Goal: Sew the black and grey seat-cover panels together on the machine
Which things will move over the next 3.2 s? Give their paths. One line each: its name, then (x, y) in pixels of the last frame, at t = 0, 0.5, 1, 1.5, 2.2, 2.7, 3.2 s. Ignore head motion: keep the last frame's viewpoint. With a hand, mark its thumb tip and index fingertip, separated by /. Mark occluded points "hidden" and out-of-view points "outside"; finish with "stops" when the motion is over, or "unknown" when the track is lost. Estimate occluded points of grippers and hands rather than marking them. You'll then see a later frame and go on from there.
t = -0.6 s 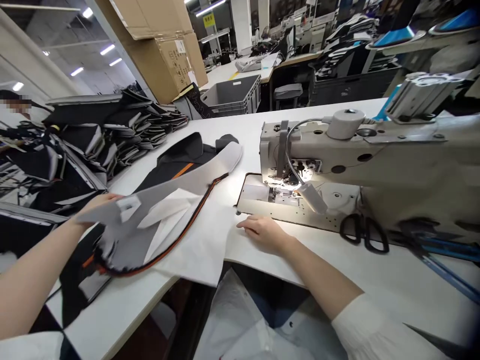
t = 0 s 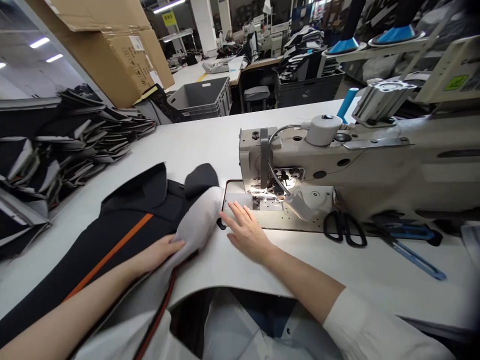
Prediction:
black and grey seat cover with orange stripe: (131, 250) (152, 243) (164, 248) (165, 238) (203, 204) (215, 204) (219, 207)
left hand: (188, 237)/(192, 241) (236, 214)/(241, 201) (241, 213)/(246, 201) (245, 215)/(249, 201) (242, 220)/(245, 209) (241, 222)/(244, 213) (240, 221)/(244, 215)
right hand: (233, 231)/(220, 215) (247, 227)/(238, 219) (258, 228)/(246, 218) (260, 229)/(248, 220) unknown

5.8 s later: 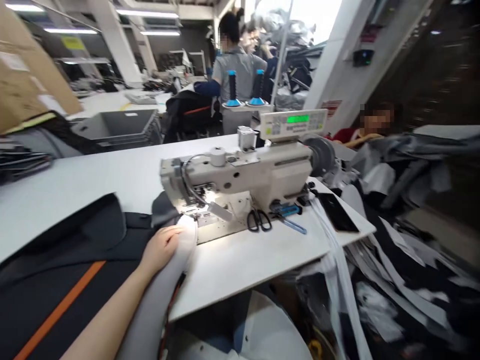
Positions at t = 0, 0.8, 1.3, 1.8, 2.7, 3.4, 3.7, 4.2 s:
black and grey seat cover with orange stripe: (86, 280) (25, 351) outside (44, 336) (62, 316) (67, 313) (72, 310) (76, 308)
white striped fabric strip: hidden hidden hidden (222, 288) (212, 267) (209, 270) stops
left hand: (174, 236)/(182, 233) (169, 233)/(174, 228) (203, 290)/(205, 283) (199, 250)/(204, 244) (188, 249)/(191, 232) (188, 247)/(193, 236) (189, 249)/(192, 232) (196, 245)/(192, 233)

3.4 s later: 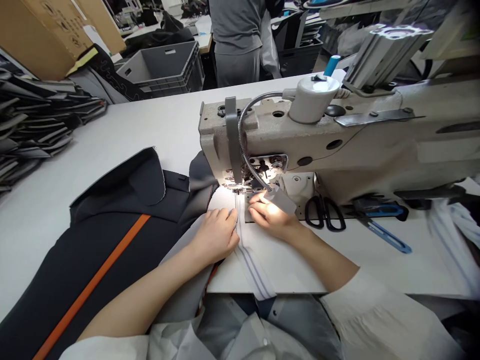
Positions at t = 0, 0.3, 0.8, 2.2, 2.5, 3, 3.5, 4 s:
black and grey seat cover with orange stripe: (131, 250) (135, 248) (137, 248) (153, 251) (150, 251) (151, 242) stops
white striped fabric strip: (253, 262) (251, 263) (252, 262) (262, 272) (261, 269) (259, 263) stops
left hand: (232, 230)/(237, 215) (232, 231)/(236, 211) (240, 230)/(237, 211) (234, 273)/(239, 232) (234, 265)/(238, 231) (233, 235)/(235, 213) (228, 223)/(236, 209) (237, 218)/(238, 217)
right hand: (249, 212)/(244, 209) (247, 213)/(236, 199) (241, 205)/(236, 195) (248, 218)/(234, 208) (248, 211)/(243, 206) (244, 211)/(234, 203) (249, 205)/(243, 206) (243, 211)/(236, 205)

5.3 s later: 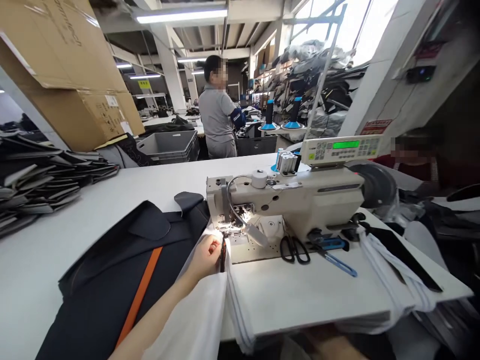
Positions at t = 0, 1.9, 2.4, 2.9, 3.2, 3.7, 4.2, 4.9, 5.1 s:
black and grey seat cover with orange stripe: (146, 280) (145, 253) (162, 275) (130, 285) (128, 301) (152, 294) (150, 300) (146, 300) (149, 295)
white striped fabric strip: (239, 310) (239, 310) (239, 310) (239, 310) (263, 310) (256, 298) (253, 296) (247, 297) (248, 295)
left hand: (219, 247)/(219, 250) (176, 168)/(159, 177) unknown

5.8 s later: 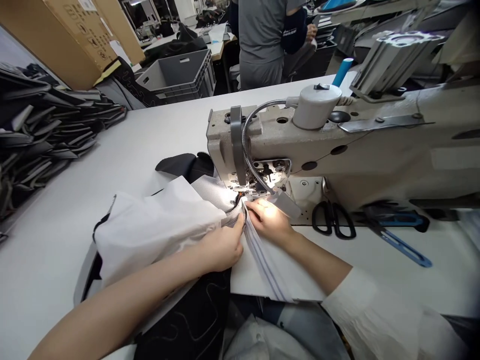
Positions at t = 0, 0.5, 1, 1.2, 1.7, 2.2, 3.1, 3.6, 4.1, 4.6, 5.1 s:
black and grey seat cover with orange stripe: (165, 250) (168, 245) (159, 256) (162, 253) (173, 243) (175, 242) (175, 235) (175, 241) (164, 262) (162, 258) (169, 244)
left hand: (236, 244)/(241, 215) (242, 226)/(242, 202) (227, 238)/(243, 214) (220, 234)/(241, 209) (218, 232)/(238, 208) (241, 213)/(237, 217) (236, 209)/(230, 212) (240, 213)/(235, 215) (241, 229)/(246, 217) (238, 230)/(248, 224) (241, 209)/(247, 213)
right hand: (250, 210)/(244, 203) (253, 207)/(246, 201) (254, 210)/(249, 204) (256, 211)/(247, 206) (261, 217)/(248, 216) (248, 224)/(245, 221) (252, 217)/(244, 212) (255, 220)/(253, 225) (260, 208)/(252, 202) (247, 212)/(242, 208) (249, 207)/(242, 200)

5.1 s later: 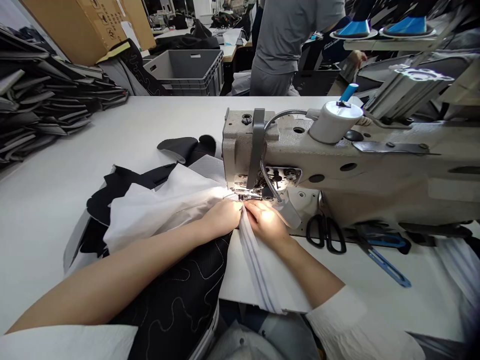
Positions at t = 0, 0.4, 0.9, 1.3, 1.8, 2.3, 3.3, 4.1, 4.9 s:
black and grey seat cover with orange stripe: (161, 240) (160, 248) (160, 249) (163, 247) (123, 247) (145, 256) (169, 238) (166, 256) (166, 246)
white striped fabric strip: (257, 268) (258, 269) (256, 269) (258, 271) (245, 244) (256, 272) (253, 269) (264, 292) (264, 292)
left hand: (240, 213)/(244, 217) (235, 232)/(238, 217) (237, 218)/(236, 226) (238, 216)/(235, 215) (188, 270)/(201, 231) (230, 241)/(229, 224) (236, 219)/(234, 230) (175, 276)/(177, 243) (228, 257)/(228, 248)
right hand: (247, 211)/(240, 203) (252, 210)/(247, 205) (247, 213)/(239, 208) (259, 221)/(247, 222) (217, 279)/(193, 267) (255, 218)/(241, 209) (244, 215)/(236, 210) (229, 263)/(219, 263) (209, 295)/(205, 295)

